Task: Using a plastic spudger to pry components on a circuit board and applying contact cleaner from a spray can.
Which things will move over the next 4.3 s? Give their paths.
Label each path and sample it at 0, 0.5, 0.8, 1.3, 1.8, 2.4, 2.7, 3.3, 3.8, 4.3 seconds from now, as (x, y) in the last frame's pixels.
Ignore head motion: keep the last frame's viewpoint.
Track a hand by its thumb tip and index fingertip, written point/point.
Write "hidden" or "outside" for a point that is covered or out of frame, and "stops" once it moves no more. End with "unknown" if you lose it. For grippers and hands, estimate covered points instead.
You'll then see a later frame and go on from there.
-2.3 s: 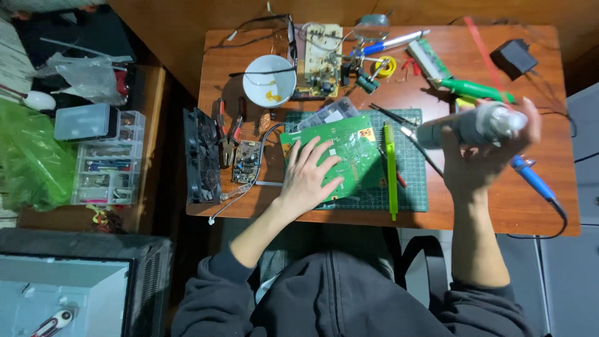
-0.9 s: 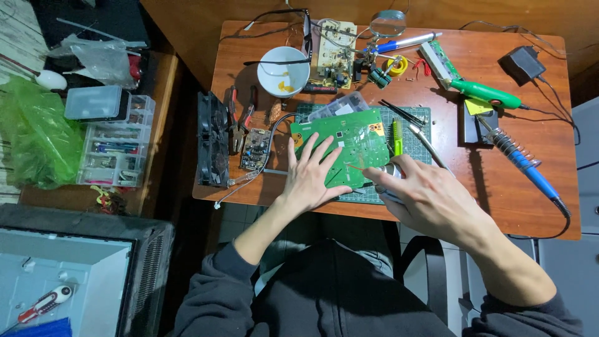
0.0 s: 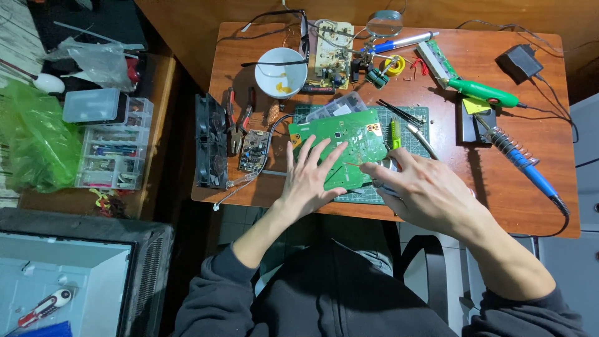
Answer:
spray can with red straw: (393, 180) (394, 179) (393, 179) (388, 178) (386, 177) (385, 177) (387, 179) (390, 181) (455, 129) (455, 120)
left hand: (351, 192)/(345, 143) (346, 189)/(344, 140) (352, 191)/(344, 139) (355, 197)/(345, 139) (344, 189)/(336, 136) (338, 186)/(330, 137) (338, 183)/(332, 136) (334, 184)/(328, 135) (338, 184)/(330, 133) (340, 187)/(332, 134)
right hand: (382, 191)/(368, 171) (384, 191)/(371, 172) (384, 191)/(372, 172) (379, 192)/(368, 175) (376, 192)/(364, 174) (376, 192)/(365, 175) (378, 192)/(367, 175) (382, 194)/(368, 174) (443, 138)/(468, 96) (452, 114)/(482, 85)

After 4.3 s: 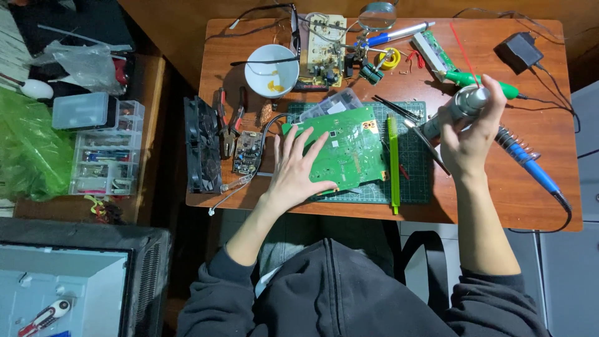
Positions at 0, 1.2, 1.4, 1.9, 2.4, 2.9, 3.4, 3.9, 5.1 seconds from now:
lime green plastic spudger brush: (394, 164) (398, 169) (405, 156) (381, 173) (410, 168) (413, 155) (406, 162) (412, 161) (406, 163)
left hand: (336, 186)/(326, 133) (342, 185)/(330, 130) (342, 175)/(325, 126) (335, 144)/(325, 115) (335, 146)/(326, 114) (343, 149)/(336, 105) (341, 148)/(336, 108) (341, 149)/(339, 108) (340, 148)/(335, 114)
right hand: (449, 109)/(480, 79) (389, 147)/(388, 124) (403, 130)/(391, 120) (388, 158)/(374, 142) (366, 158)/(361, 156) (370, 150)/(365, 152) (367, 155)/(365, 157) (372, 152)/(368, 156) (366, 156)/(364, 159)

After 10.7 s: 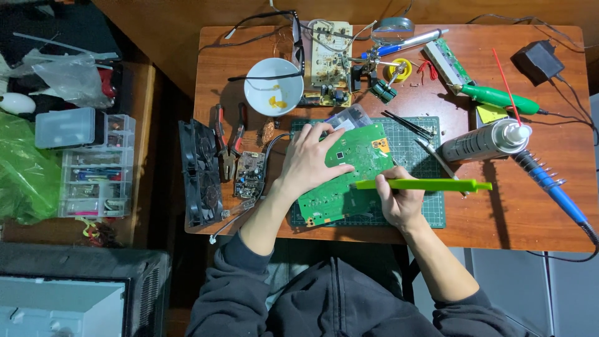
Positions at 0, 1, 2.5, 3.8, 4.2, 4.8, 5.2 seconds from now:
lime green plastic spudger brush: (422, 184) (430, 189) (434, 184) (429, 188) (419, 182) (437, 181) (423, 183)
right hand: (380, 176)/(377, 181) (385, 175)/(382, 178) (392, 174)/(388, 177) (387, 175)/(385, 178) (381, 173)/(378, 177) (399, 171)/(397, 177) (384, 173)/(382, 178)

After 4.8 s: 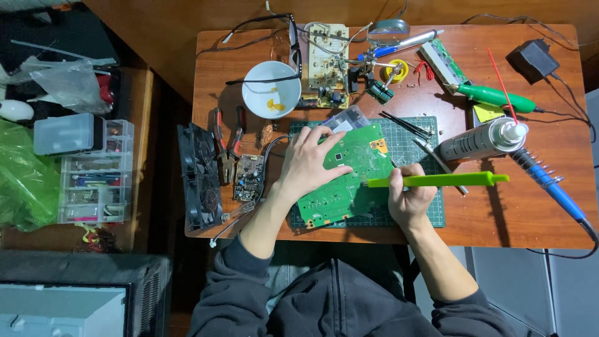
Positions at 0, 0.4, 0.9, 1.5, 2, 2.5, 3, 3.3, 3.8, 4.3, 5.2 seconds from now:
lime green plastic spudger brush: (436, 181) (422, 182) (440, 185) (435, 179) (430, 183) (442, 185) (400, 189) (379, 187) (390, 196) (398, 188) (442, 185)
right hand: (398, 170)/(396, 176) (382, 174)/(381, 178) (403, 172)/(400, 177) (398, 171)/(396, 176) (389, 172)/(387, 178) (401, 172)/(398, 176) (386, 199)/(388, 201) (375, 199)/(382, 204) (382, 209)/(387, 214) (383, 198)/(384, 206) (407, 171)/(396, 179)

